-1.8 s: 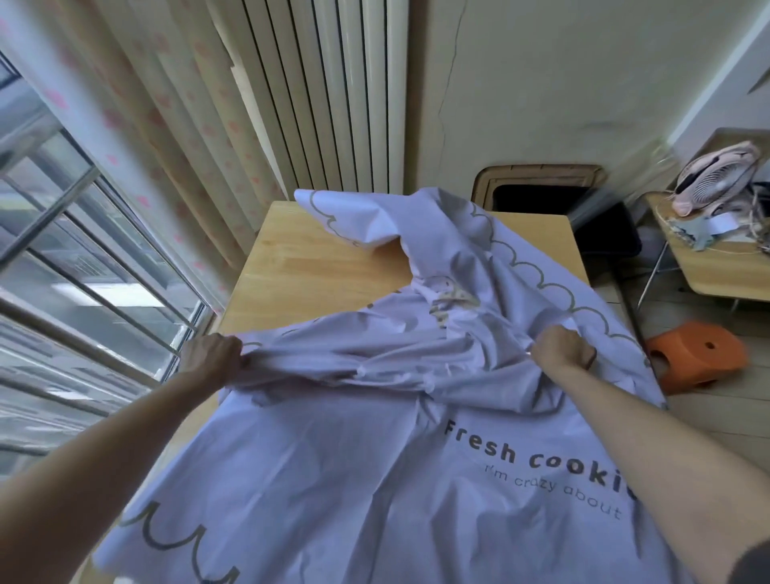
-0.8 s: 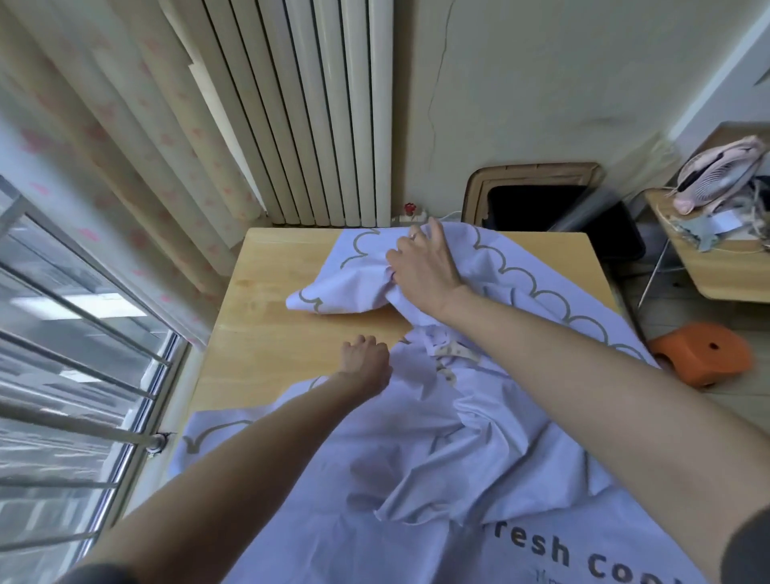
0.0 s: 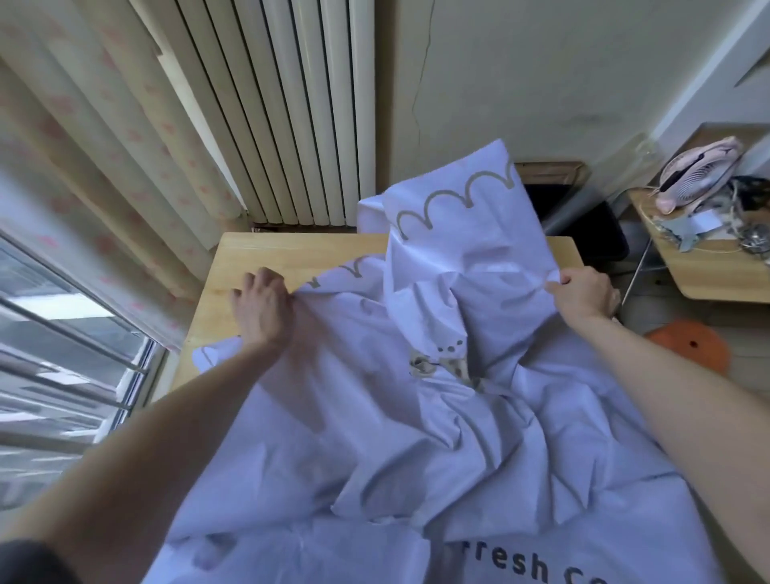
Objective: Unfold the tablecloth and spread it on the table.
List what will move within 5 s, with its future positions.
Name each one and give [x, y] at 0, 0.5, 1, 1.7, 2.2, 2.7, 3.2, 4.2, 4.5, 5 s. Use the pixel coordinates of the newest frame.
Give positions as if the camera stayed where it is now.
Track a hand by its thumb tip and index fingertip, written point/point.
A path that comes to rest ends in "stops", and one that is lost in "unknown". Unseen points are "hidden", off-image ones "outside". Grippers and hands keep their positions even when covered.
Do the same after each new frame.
white tablecloth with cookie print: [427, 415] [419, 412] [411, 405] [394, 376] [374, 344] [390, 369] [391, 393] [379, 401] [388, 391] [391, 370]
left hand: [278, 298]/[277, 292] [216, 335]/[208, 324] [353, 358]/[347, 311] [227, 235]/[226, 232] [167, 166]/[133, 158] [350, 350]/[316, 300] [280, 385]/[267, 363] [312, 336]/[285, 278] [336, 363]/[324, 306] [339, 337]/[311, 294]
right hand: [551, 284]/[559, 291] [553, 315]/[571, 292] [442, 310]/[453, 293] [463, 229]/[466, 235] [364, 161]/[380, 136] [387, 324]/[394, 279] [399, 374]/[389, 341] [450, 345]/[459, 295] [447, 367]/[433, 306] [429, 341]/[428, 291]

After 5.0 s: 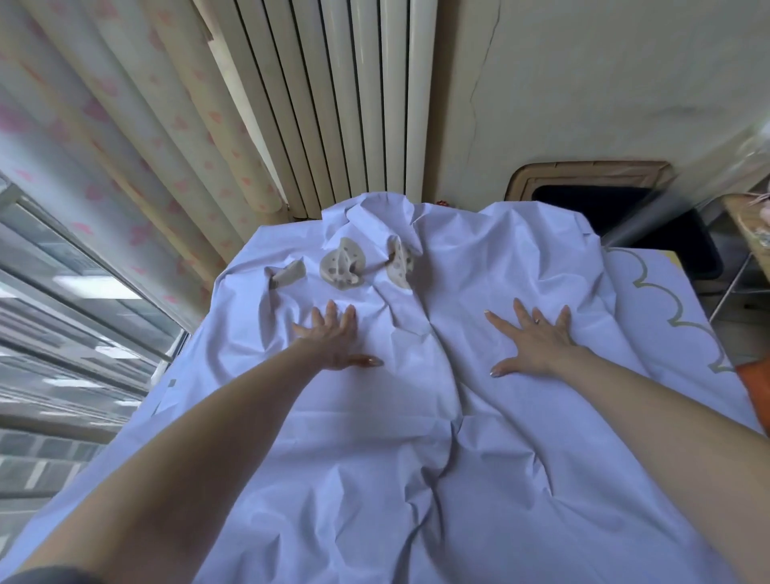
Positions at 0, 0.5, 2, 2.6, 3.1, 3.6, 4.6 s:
white tablecloth with cookie print: [439, 403] [435, 392] [427, 396] [408, 359] [445, 385] [460, 398] [480, 398]
left hand: [380, 359]/[349, 304] [354, 357]/[331, 297] [283, 291]/[246, 279] [181, 190]/[171, 196] [395, 318]/[382, 272] [436, 310]/[420, 278] [601, 392]/[577, 326]
right hand: [489, 372]/[489, 310] [502, 355]/[514, 299] [417, 259]/[428, 240] [488, 176]/[489, 175] [452, 341]/[442, 301] [564, 349]/[561, 324] [707, 356]/[726, 360]

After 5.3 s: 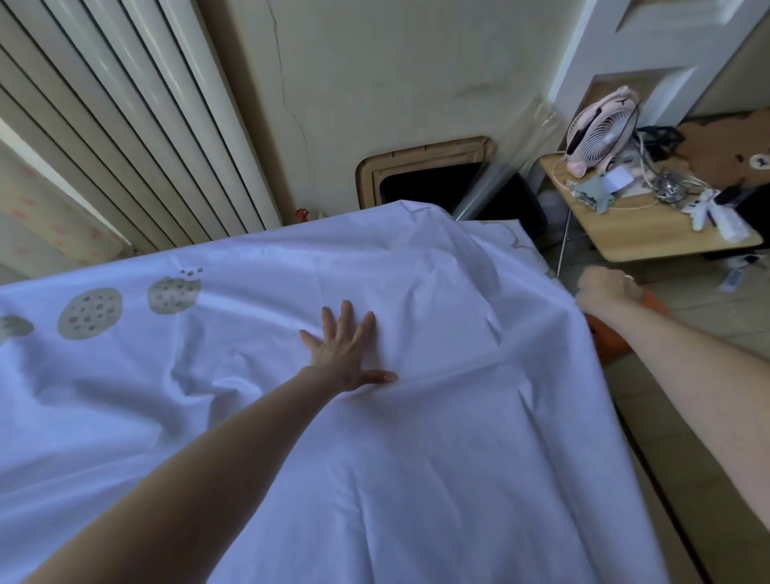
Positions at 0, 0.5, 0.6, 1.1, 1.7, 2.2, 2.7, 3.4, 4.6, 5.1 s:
white tablecloth with cookie print: [313, 409] [298, 396] [294, 394] [291, 390] [291, 405] [239, 450] [198, 511] outside outside outside
left hand: [395, 378]/[369, 311] [398, 353]/[374, 300] [387, 345]/[364, 282] [380, 344]/[358, 276] [379, 345]/[356, 289] [357, 447]/[332, 392] outside/[331, 546] outside outside outside
right hand: [580, 295]/[590, 286] [444, 257]/[452, 232] [463, 247]/[463, 226] [463, 262]/[459, 263] [459, 263]/[464, 231] [404, 414]/[411, 370] outside/[435, 523] outside outside outside

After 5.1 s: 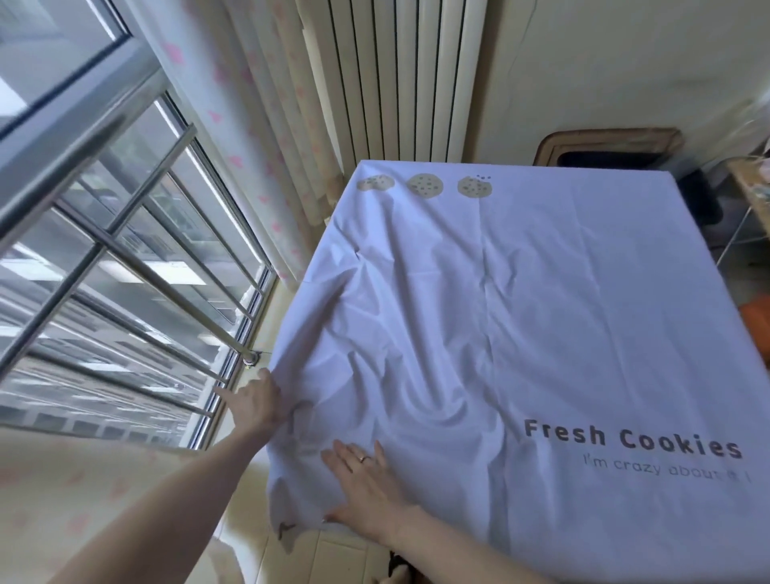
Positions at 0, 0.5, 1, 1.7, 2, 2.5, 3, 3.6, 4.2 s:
white tablecloth with cookie print: [493, 319] [484, 319] [481, 324] [461, 330] [449, 332] [459, 330] [473, 328] [482, 325] [491, 324]
left hand: [273, 390]/[262, 371] [229, 372]/[225, 369] [284, 432]/[231, 409] [273, 457]/[258, 464] [253, 491]/[249, 485] [274, 508]/[265, 507] [341, 475]/[335, 458] [384, 399]/[375, 405] [335, 307]/[325, 324]
right hand: [325, 517]/[326, 454] [332, 478]/[333, 482] [336, 530]/[320, 472] [254, 424]/[212, 426] [255, 400]/[258, 408] [309, 396]/[323, 388] [347, 407]/[339, 387] [405, 347]/[400, 350] [407, 424]/[404, 440]

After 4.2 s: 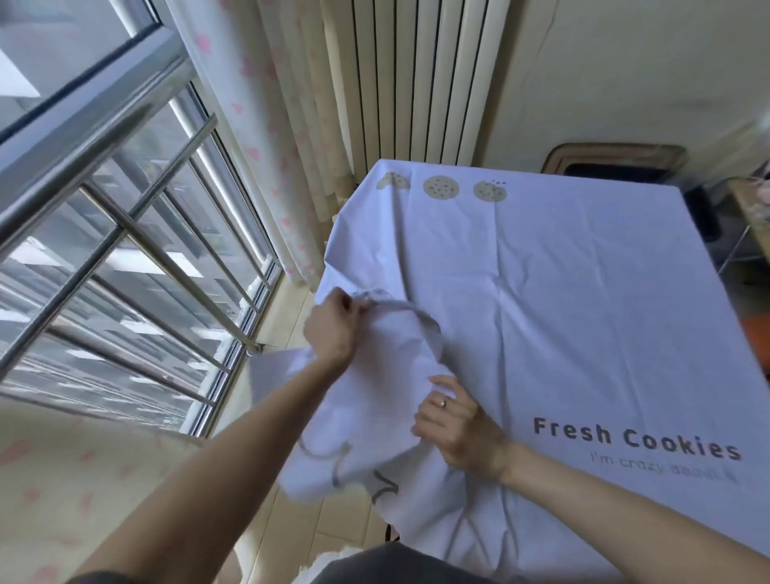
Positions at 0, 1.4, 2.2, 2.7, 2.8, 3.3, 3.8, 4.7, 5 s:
left hand: [359, 297]/[349, 313] [355, 478]/[335, 400] [440, 433]/[424, 375] [477, 395]/[432, 346] [480, 384]/[431, 343] [476, 349]/[434, 306] [472, 345]/[444, 299] [472, 372]/[444, 318] [473, 365]/[445, 312]
right hand: [428, 410]/[423, 426] [403, 478]/[398, 411] [589, 461]/[605, 421] [664, 451]/[682, 411] [669, 437]/[685, 397] [676, 392]/[684, 351] [657, 385]/[666, 344] [673, 426]/[684, 384] [666, 412]/[685, 373]

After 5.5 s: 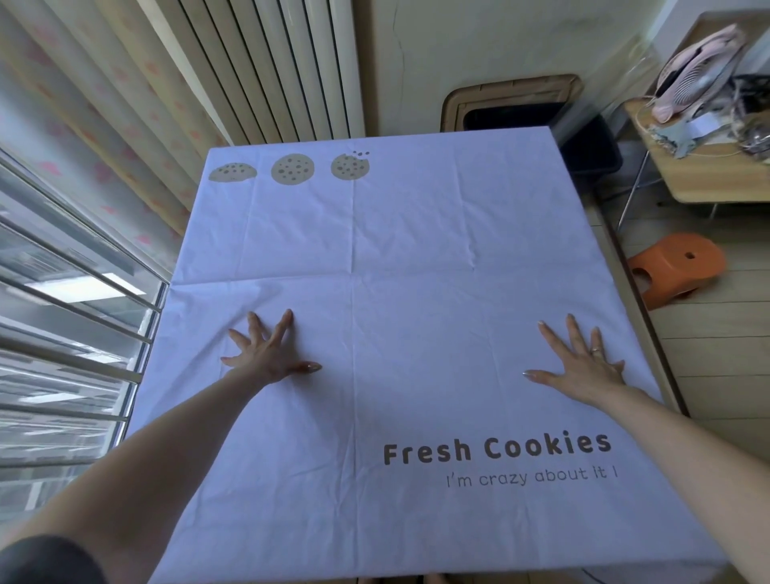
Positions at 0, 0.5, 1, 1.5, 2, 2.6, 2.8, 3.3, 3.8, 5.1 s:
left hand: [322, 367]/[289, 312] [319, 417]/[288, 359] [320, 467]/[290, 402] [313, 474]/[290, 414] [372, 491]/[336, 459] [640, 472]/[559, 428] [613, 431]/[523, 413] [592, 395]/[522, 415] [629, 400]/[595, 427] [617, 452]/[596, 452]
right hand: [525, 377]/[542, 326] [527, 418]/[542, 374] [517, 475]/[549, 430] [517, 483]/[537, 432] [566, 495]/[551, 444] [714, 506]/[680, 476] [696, 442]/[666, 418] [628, 291]/[598, 283] [591, 228]/[562, 226] [543, 229]/[534, 233]

